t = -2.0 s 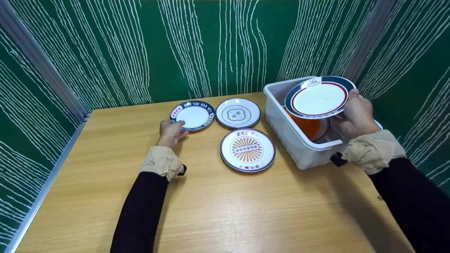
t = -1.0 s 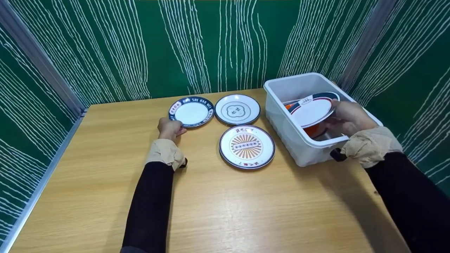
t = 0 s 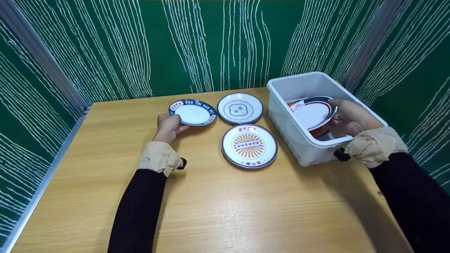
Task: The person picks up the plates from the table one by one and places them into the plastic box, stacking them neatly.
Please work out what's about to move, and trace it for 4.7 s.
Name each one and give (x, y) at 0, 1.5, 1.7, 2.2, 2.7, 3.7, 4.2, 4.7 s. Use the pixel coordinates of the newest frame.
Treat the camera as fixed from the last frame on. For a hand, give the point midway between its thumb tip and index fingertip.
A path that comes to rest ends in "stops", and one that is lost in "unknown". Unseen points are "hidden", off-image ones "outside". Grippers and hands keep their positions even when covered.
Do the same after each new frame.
white plate with blue lettered rim: (193, 113) (209, 102) (215, 102) (227, 102) (238, 108) (274, 100) (307, 94) (322, 96)
left hand: (184, 117) (194, 105) (198, 105) (206, 107) (218, 113) (233, 127) (233, 134) (234, 137)

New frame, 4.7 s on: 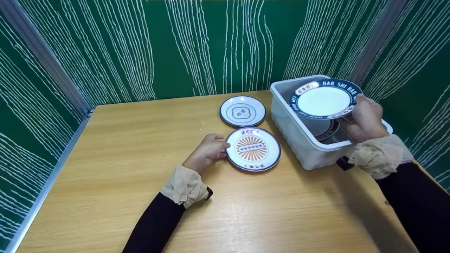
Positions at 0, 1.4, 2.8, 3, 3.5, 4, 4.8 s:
white plate with blue lettered rim: (326, 99) hidden (316, 121) (320, 122) stops
white plate with orange sunburst: (252, 149) (255, 148) (247, 140) (246, 134) (251, 121) (257, 113) (279, 109)
left hand: (237, 140) (241, 143) (233, 128) (231, 123) (230, 114) (237, 115) (246, 118)

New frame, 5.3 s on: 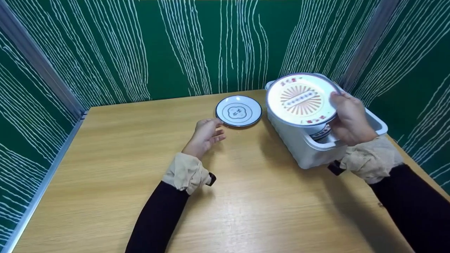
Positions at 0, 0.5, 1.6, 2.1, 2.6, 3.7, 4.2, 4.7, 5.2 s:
white plate with orange sunburst: (303, 100) (321, 100) (315, 113) (316, 116) (315, 118) (317, 117) (316, 127) stops
white plate with flower outline: (238, 112) (238, 112) (238, 112) (240, 111) (241, 111) (243, 112) (239, 98) (259, 93) (275, 99)
left hand: (229, 120) (221, 117) (222, 119) (229, 119) (231, 121) (231, 114) (226, 104) (237, 100) (250, 105)
right hand: (339, 88) (363, 91) (346, 101) (339, 104) (339, 104) (343, 98) (333, 90) (325, 81) (310, 89)

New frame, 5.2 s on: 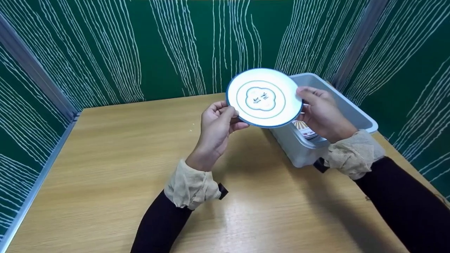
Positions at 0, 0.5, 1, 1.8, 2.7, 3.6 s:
white plate with flower outline: (264, 98) (272, 99) (295, 91) (317, 95) (308, 109) (303, 116)
left hand: (243, 105) (251, 104) (269, 112) (286, 120) (298, 124) (297, 123)
right hand: (302, 88) (309, 91) (334, 86) (358, 91) (341, 100) (332, 104)

